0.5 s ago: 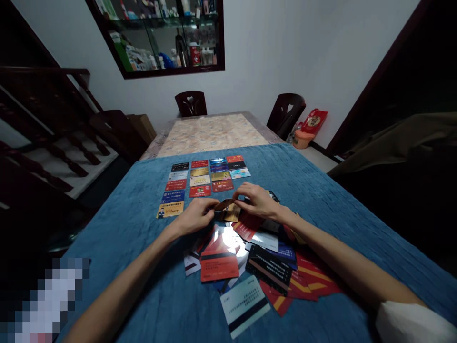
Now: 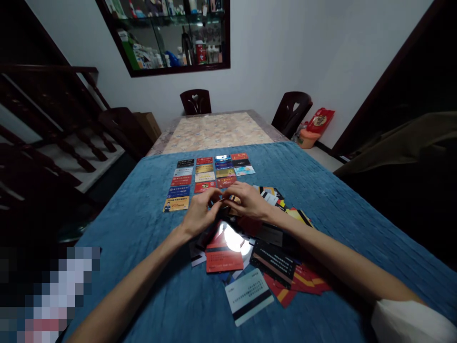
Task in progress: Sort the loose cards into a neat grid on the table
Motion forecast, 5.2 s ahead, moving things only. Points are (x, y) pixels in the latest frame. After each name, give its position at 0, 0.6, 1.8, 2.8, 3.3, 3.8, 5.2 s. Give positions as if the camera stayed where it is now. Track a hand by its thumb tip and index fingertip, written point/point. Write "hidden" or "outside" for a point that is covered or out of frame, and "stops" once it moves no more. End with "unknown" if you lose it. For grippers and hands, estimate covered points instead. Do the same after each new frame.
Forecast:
gold card: (222, 199) (214, 209) (211, 207) (177, 203) stops
left hand: (221, 202)/(224, 198) (202, 215)/(211, 210) (202, 218)/(205, 200) (166, 212)/(172, 197) (168, 213)/(173, 199) (169, 212)/(173, 203) (176, 206)/(178, 203)
right hand: (224, 201)/(224, 201) (226, 206)/(221, 206) (221, 209)/(215, 200) (181, 212)/(183, 198) (183, 212)/(186, 200) (183, 211)/(186, 203) (220, 194)/(218, 195)

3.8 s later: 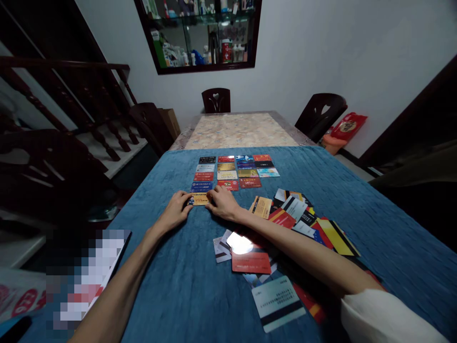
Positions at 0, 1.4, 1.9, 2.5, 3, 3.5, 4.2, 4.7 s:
red card: (282, 218) (282, 218) (282, 218) (292, 223) (293, 222) (296, 222) (300, 213) (298, 211)
left hand: (192, 205)/(196, 196) (201, 199)/(202, 197) (257, 213)/(258, 207) (286, 231)/(282, 221) (284, 232)/(281, 229) (282, 231)/(282, 230) (275, 215)/(278, 218) (271, 211)/(279, 214)
right hand: (205, 205)/(208, 198) (246, 193)/(242, 193) (283, 211)/(278, 210) (292, 227)/(278, 213) (289, 225)/(280, 219) (296, 230)/(284, 222) (300, 212)/(290, 210) (296, 213)/(290, 213)

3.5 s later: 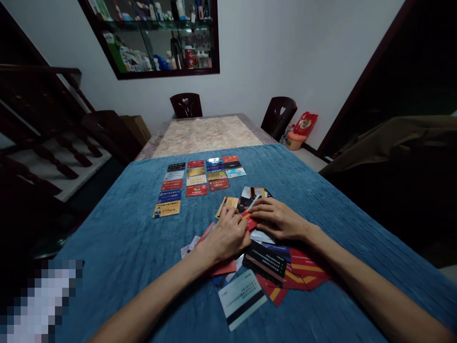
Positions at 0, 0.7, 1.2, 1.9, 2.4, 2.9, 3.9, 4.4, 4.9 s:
red card: (248, 220) (249, 211) (248, 210) (249, 209) (251, 209) (245, 209) stops
left hand: (246, 230)/(247, 228) (238, 215)/(242, 218) (234, 212)/(242, 214) (234, 211)/(243, 214) (239, 213)/(247, 212) (243, 210)/(247, 213) (228, 211)/(233, 213) (227, 213)/(234, 205) (229, 212)/(238, 206)
right hand: (256, 226)/(246, 221) (258, 209)/(251, 208) (256, 210)/(252, 211) (258, 207)/(255, 208) (261, 204)/(254, 204) (251, 210)/(242, 208) (259, 207)/(255, 206) (259, 207)/(254, 205) (255, 211)/(246, 201)

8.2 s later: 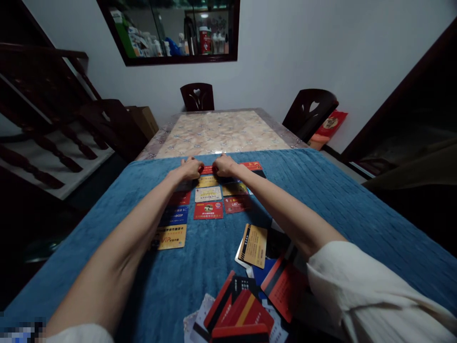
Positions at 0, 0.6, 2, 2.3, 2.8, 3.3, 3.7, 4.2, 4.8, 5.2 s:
gold card: (253, 245) (253, 245) (257, 249) (254, 246) (248, 234) (247, 233) (248, 231) (255, 234) (246, 229) (237, 236)
left hand: (197, 176)/(203, 173) (204, 173)/(211, 166) (268, 265)/(251, 242) (254, 258)/(243, 252) (234, 240)/(232, 252) (234, 240)/(230, 254) (235, 240)/(235, 252) (249, 233)/(252, 228) (236, 232)/(250, 218) (221, 242)/(230, 227)
right hand: (219, 173)/(215, 171) (228, 170)/(221, 166) (270, 242)/(249, 235) (269, 242)/(251, 237) (258, 228)/(249, 229) (255, 228)/(253, 229) (258, 219)/(254, 219) (258, 222)/(247, 220) (252, 227)/(241, 216) (252, 227)/(240, 220)

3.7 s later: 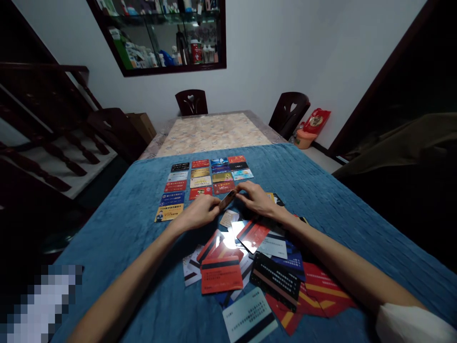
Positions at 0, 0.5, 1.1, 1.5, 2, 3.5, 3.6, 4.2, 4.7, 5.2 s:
gold card: (227, 200) (229, 198) (225, 198) (220, 204) (216, 204) (213, 205) (208, 205) (175, 209) (171, 214) (170, 215)
left hand: (218, 208)/(219, 217) (226, 199)/(229, 197) (218, 201)/(228, 191) (208, 209)/(215, 199) (208, 208)/(208, 202) (200, 215)/(207, 197) (195, 215)/(201, 197) (160, 219)/(169, 203) (158, 224)/(165, 211) (158, 225)/(167, 214)
right hand: (237, 195)/(234, 195) (234, 193)/(227, 194) (232, 200)/(224, 193) (233, 202)/(223, 196) (228, 208)/(219, 194) (225, 214)/(219, 199) (219, 213)/(214, 198) (185, 218)/(184, 202) (179, 222)/(180, 209) (179, 222)/(182, 212)

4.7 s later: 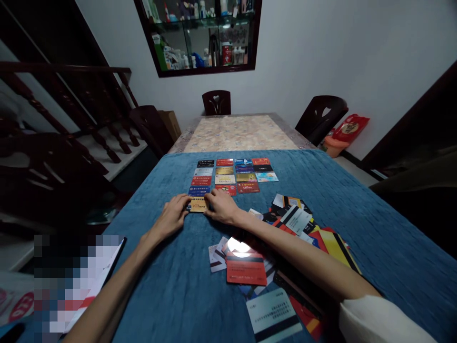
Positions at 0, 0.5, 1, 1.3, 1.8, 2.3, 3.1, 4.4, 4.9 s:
left hand: (186, 211)/(193, 200) (185, 212)/(193, 203) (186, 211)/(193, 202) (187, 209)/(193, 203) (188, 207)/(192, 201) (222, 202)/(224, 194) (296, 230)/(291, 222) (286, 217)/(291, 221) (281, 215)/(289, 217)
right hand: (205, 212)/(206, 201) (205, 212)/(207, 203) (205, 211)/(207, 205) (204, 210)/(206, 204) (209, 208)/(207, 201) (257, 193)/(254, 195) (313, 221)/(288, 207) (314, 216)/(301, 208) (309, 216)/(303, 214)

